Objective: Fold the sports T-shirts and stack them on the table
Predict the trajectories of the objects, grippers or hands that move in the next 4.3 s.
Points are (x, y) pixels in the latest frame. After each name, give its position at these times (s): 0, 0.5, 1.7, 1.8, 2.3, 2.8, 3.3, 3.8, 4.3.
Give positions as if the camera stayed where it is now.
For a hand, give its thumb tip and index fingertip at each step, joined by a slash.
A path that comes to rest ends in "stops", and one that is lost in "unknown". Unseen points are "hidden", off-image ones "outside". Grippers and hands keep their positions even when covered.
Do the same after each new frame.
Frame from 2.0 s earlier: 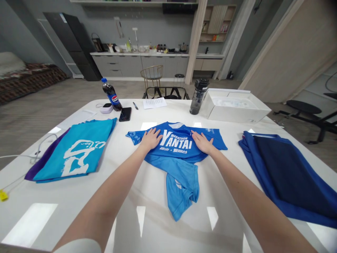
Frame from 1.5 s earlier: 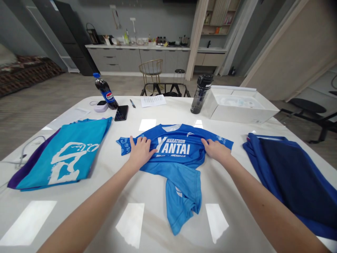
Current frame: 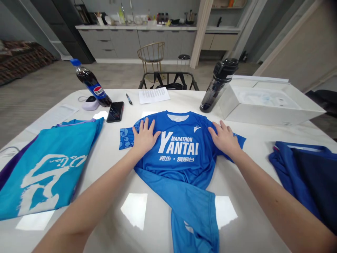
blue Yantai Marathon T-shirt: (177, 167) (177, 165) (179, 160) (180, 161) (184, 206) (173, 202) (181, 221) (183, 233) (180, 210)
left hand: (160, 131)/(154, 121) (139, 136)/(131, 127) (197, 185)/(195, 169) (205, 193)/(200, 173) (171, 223)/(179, 222) outside outside outside outside/(155, 220)
right hand: (209, 128)/(212, 123) (220, 137)/(226, 131) (204, 168)/(205, 164) (207, 182)/(211, 173) outside (197, 240)/(197, 223) outside outside (217, 252)/(219, 219)

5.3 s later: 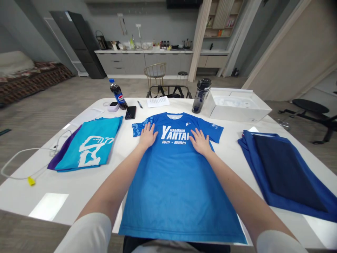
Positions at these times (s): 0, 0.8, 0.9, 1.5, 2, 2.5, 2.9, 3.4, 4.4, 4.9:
left hand: (157, 132)/(154, 125) (154, 123)/(148, 120) (158, 123)/(153, 119) (178, 134)/(177, 127) (179, 142)/(177, 134) (169, 119)/(165, 116) (168, 117)/(164, 113) (176, 137)/(175, 130) (173, 161)/(172, 149) (175, 163)/(174, 151)
right hand: (191, 137)/(192, 131) (199, 123)/(201, 120) (199, 123)/(201, 119) (187, 132)/(186, 127) (187, 139)/(186, 132) (181, 120)/(185, 117) (180, 117)/(184, 113) (177, 138)/(179, 132) (192, 167)/(192, 155) (197, 161)/(197, 150)

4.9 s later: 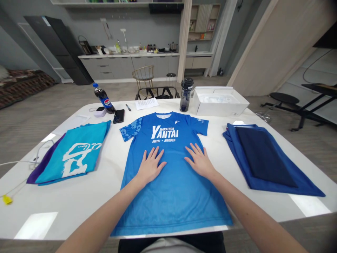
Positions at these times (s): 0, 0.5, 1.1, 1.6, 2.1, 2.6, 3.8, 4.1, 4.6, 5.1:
blue Yantai Marathon T-shirt: (170, 162) (171, 156) (173, 156) (173, 152) (163, 153) (161, 154) (161, 162) (161, 165) (158, 167) (161, 170)
left hand: (165, 161)/(164, 149) (174, 144)/(173, 136) (180, 113)/(181, 113) (179, 112)/(181, 113) (161, 121)/(159, 123) (157, 121)/(158, 123) (159, 127)/(158, 122) (161, 132)/(164, 129) (170, 150)/(172, 148) (174, 150)/(176, 149)
right hand: (186, 156)/(186, 146) (192, 145)/(192, 139) (204, 119)/(206, 119) (200, 117)/(201, 120) (172, 113)/(170, 112) (172, 112)/(172, 112) (169, 136)/(168, 131) (174, 143)/(172, 139) (181, 164)/(183, 160) (210, 191)/(211, 193)

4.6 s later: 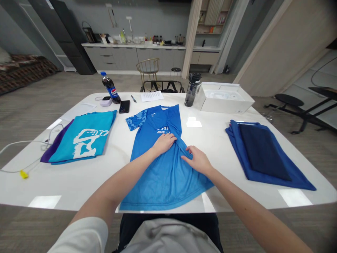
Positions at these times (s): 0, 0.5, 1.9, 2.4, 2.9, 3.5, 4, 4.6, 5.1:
blue Yantai Marathon T-shirt: (162, 156) (165, 159) (157, 162) (158, 159) (160, 148) (162, 149) (161, 147) (158, 142) (162, 147)
left hand: (174, 141)/(176, 140) (178, 141)/(179, 140) (166, 194)/(170, 194) (167, 205)/(165, 208) (168, 160)/(167, 159) (154, 120)/(154, 117) (130, 120)/(128, 119) (145, 105)/(142, 101) (156, 113)/(160, 112)
right hand: (184, 154)/(186, 151) (211, 178)/(211, 180) (197, 201)/(190, 193) (189, 206)/(192, 207) (182, 157)/(184, 158) (167, 115)/(168, 112) (147, 110)/(146, 107) (150, 104)/(148, 104) (166, 118)/(169, 120)

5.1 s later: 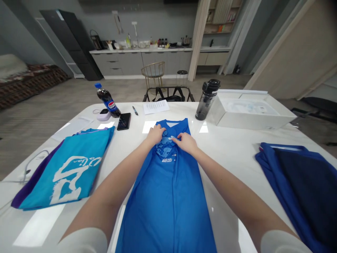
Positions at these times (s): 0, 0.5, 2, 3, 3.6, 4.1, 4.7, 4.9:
blue Yantai Marathon T-shirt: (168, 179) (170, 176) (174, 191) (178, 207) (181, 208) (180, 205) (184, 248) (183, 251)
left hand: (161, 131)/(165, 129) (161, 122)/(162, 123) (168, 155)/(169, 146) (133, 237)/(127, 242) outside outside outside outside
right hand: (173, 138)/(178, 140) (179, 130)/(179, 130) (190, 155)/(190, 146) (157, 187)/(154, 182) (187, 204)/(181, 197) outside/(192, 252) outside outside

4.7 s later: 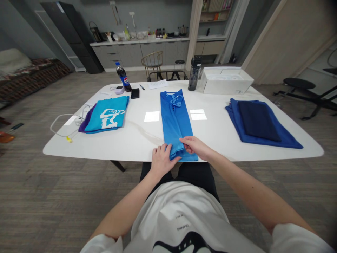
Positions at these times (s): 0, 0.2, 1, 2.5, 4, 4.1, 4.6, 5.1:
blue Yantai Marathon T-shirt: (176, 123) (176, 125) (175, 125) (175, 117) (174, 104) (174, 103) (173, 109) (173, 106)
left hand: (178, 157)/(171, 146) (167, 155)/(168, 147) (159, 158)/(163, 157) (167, 122)/(163, 122) (164, 87)/(164, 88) (164, 85)/(164, 85) (171, 95)/(171, 93) (172, 95)/(171, 93)
right hand: (177, 139)/(185, 145) (179, 141)/(187, 147) (179, 150)/(183, 155) (186, 122)/(190, 125) (182, 88)/(182, 91) (183, 86)/(183, 88) (172, 94)/(172, 93) (174, 102)/(176, 99)

